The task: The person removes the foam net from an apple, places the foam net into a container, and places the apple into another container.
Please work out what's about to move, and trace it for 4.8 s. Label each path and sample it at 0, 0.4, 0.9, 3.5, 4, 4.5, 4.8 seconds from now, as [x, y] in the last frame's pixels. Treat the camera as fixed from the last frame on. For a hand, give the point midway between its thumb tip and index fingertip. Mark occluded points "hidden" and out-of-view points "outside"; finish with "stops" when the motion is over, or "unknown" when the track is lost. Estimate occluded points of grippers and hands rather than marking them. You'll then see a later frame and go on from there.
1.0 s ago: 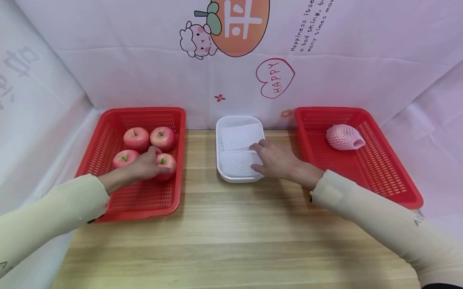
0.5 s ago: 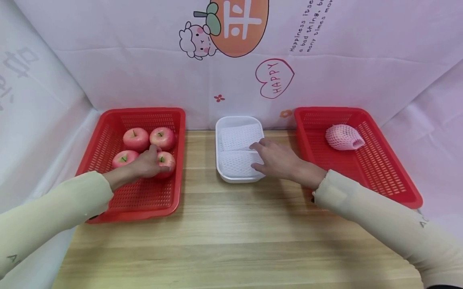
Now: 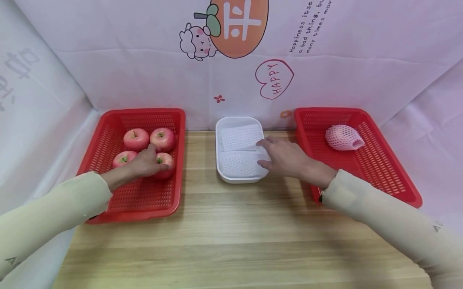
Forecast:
red apple: [341, 137] [341, 137] [341, 137] hidden [335, 136] [331, 134] [324, 133]
white foam net: [344, 138] [344, 138] [344, 138] hidden [336, 137] [331, 134] [324, 133]
left hand: [167, 157] [167, 154] [163, 141] [219, 187] [219, 189] [225, 196] [228, 202]
right hand: [264, 155] [274, 142] [309, 115] unknown

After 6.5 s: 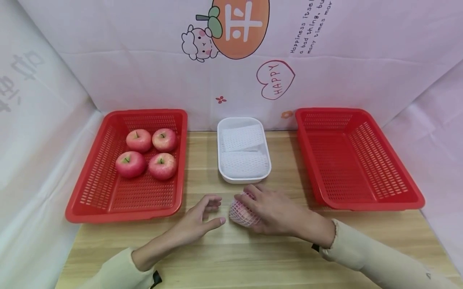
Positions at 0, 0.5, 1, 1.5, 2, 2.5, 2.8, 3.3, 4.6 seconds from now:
left hand: [228, 208] [228, 209] [228, 209] [228, 210] [230, 213] [234, 209] [237, 209] [245, 209] [249, 209]
right hand: [246, 212] [244, 213] [243, 213] [253, 208] [258, 207] stops

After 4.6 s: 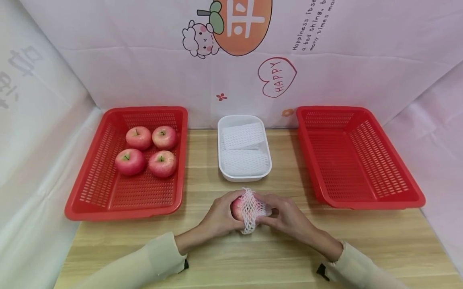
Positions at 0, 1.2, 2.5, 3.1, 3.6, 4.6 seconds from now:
red apple: [245, 209] [234, 213] [178, 195] [136, 176] [135, 182] [146, 189]
white foam net: [252, 210] [261, 208] [253, 133] [247, 132] [242, 136] [241, 138]
left hand: [249, 208] [244, 213] [186, 191] [142, 170] [140, 178] [151, 190]
right hand: [260, 207] [280, 201] [272, 124] [263, 122] [256, 128] [256, 130]

